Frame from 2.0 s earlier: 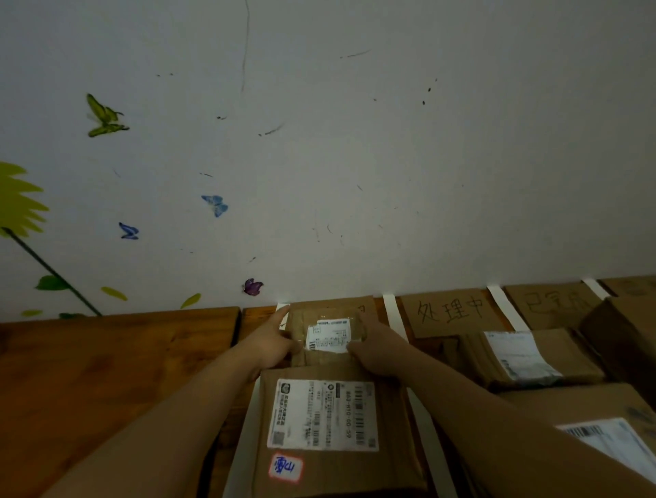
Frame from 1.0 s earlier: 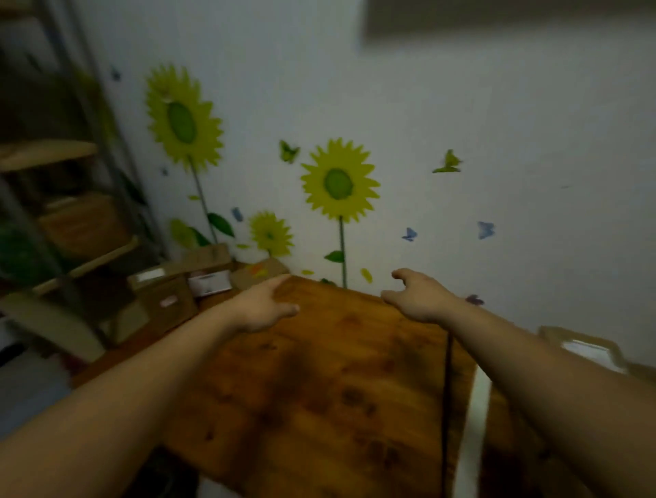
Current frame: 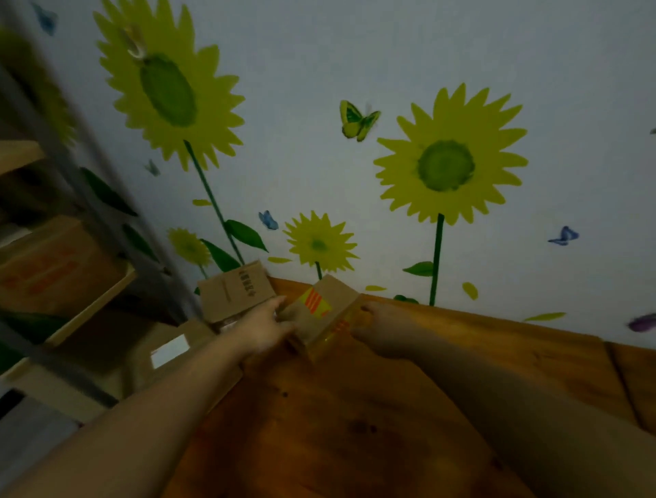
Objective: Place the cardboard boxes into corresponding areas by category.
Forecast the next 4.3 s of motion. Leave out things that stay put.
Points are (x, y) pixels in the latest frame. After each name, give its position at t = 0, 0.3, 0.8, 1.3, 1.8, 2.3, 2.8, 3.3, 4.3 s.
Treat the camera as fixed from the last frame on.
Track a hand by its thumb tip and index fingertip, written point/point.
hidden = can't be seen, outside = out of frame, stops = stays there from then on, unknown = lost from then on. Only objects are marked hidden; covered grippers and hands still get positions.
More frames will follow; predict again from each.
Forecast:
cardboard box with yellow and red tape: (321, 315) (323, 316) (346, 324) (390, 278) (421, 262) (376, 268) (458, 252) outside hidden
left hand: (299, 320)/(284, 294) (304, 313)/(303, 296) (331, 316)/(328, 309) (345, 232)/(367, 248) (374, 242)/(377, 233) (317, 316)/(315, 270) (391, 316)/(367, 197) outside unknown
right hand: (348, 327)/(351, 306) (333, 319)/(337, 310) (347, 315)/(361, 303) (401, 255)/(421, 244) (444, 303)/(470, 227) (386, 367)/(434, 296) (516, 385)/(604, 277) outside unknown

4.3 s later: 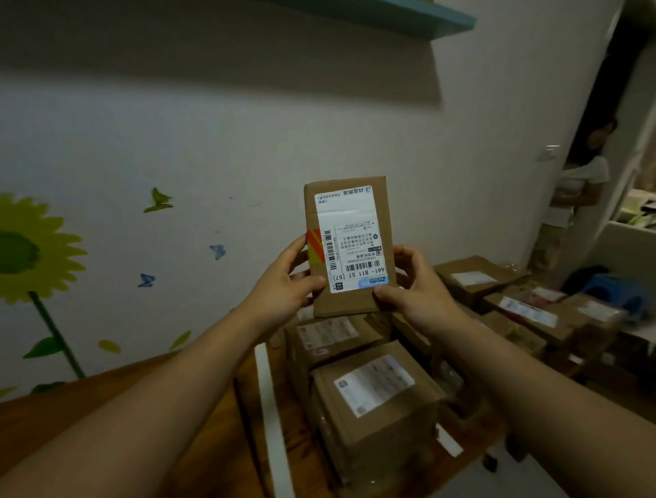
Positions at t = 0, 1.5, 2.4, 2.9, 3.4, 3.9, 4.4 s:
cardboard box with yellow and red tape: (350, 245) (406, 260) (392, 321) (395, 322) (411, 295) stops
left hand: (326, 273)/(316, 226) (462, 238)/(427, 217) (434, 296)/(410, 290) (440, 288)/(413, 279) (364, 330)/(321, 322) outside outside
right hand: (371, 287)/(386, 244) (489, 244)/(476, 230) (453, 276)/(444, 267) (458, 270)/(446, 263) (392, 284)/(372, 276) (116, 455)/(98, 428) outside

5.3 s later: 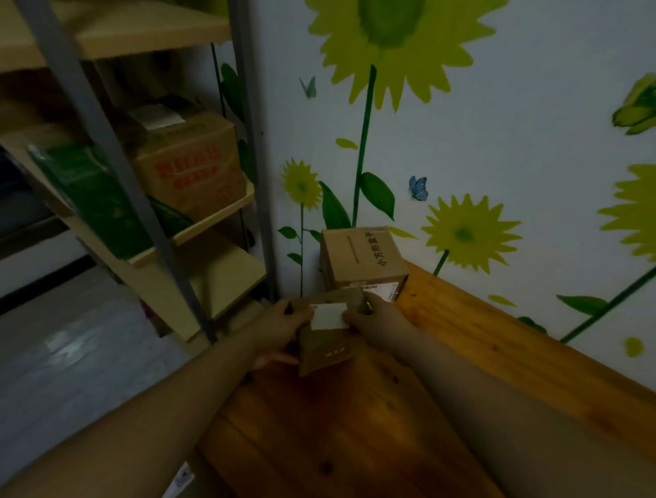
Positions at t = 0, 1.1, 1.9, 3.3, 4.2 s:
flat creased cardboard box with blue-cornered label: (330, 329) outside hidden hidden hidden
left hand: (314, 305)/(305, 302) outside unknown
right hand: (344, 311)/(353, 293) outside unknown

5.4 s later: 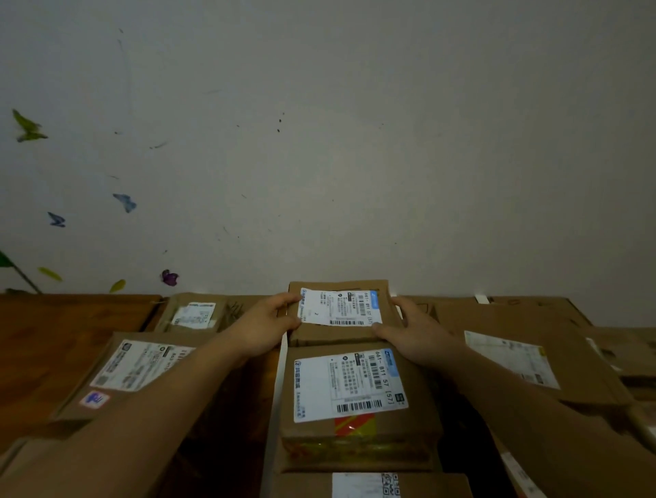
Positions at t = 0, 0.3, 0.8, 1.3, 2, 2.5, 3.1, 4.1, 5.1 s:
left hand: (298, 316)/(300, 290) (292, 307)/(285, 280) outside outside outside outside outside outside outside
right hand: (371, 324)/(383, 297) (359, 299)/(375, 271) (121, 339)/(155, 290) outside outside outside outside outside unknown

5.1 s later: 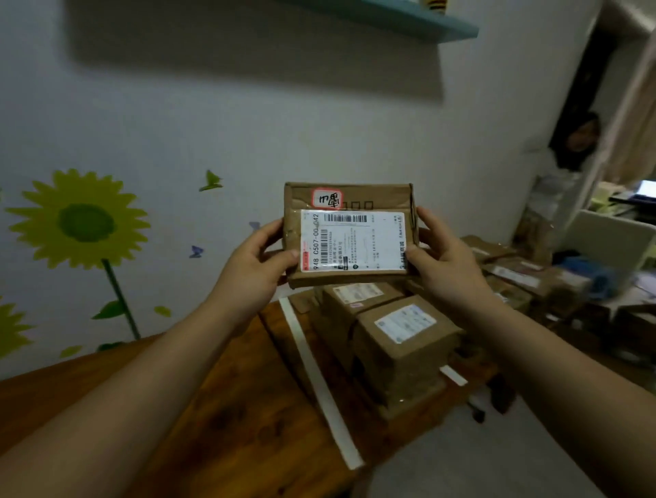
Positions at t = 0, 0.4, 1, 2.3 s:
cube cardboard box with printed Chinese characters: (350, 233) (485, 249) (407, 269) (386, 256)
left hand: (292, 248)/(291, 213) (448, 259)/(442, 227) (390, 254)/(373, 243) (380, 251)/(368, 233)
right hand: (406, 244)/(416, 199) (547, 258)/(550, 222) (443, 248)/(436, 233) (415, 242)/(409, 226)

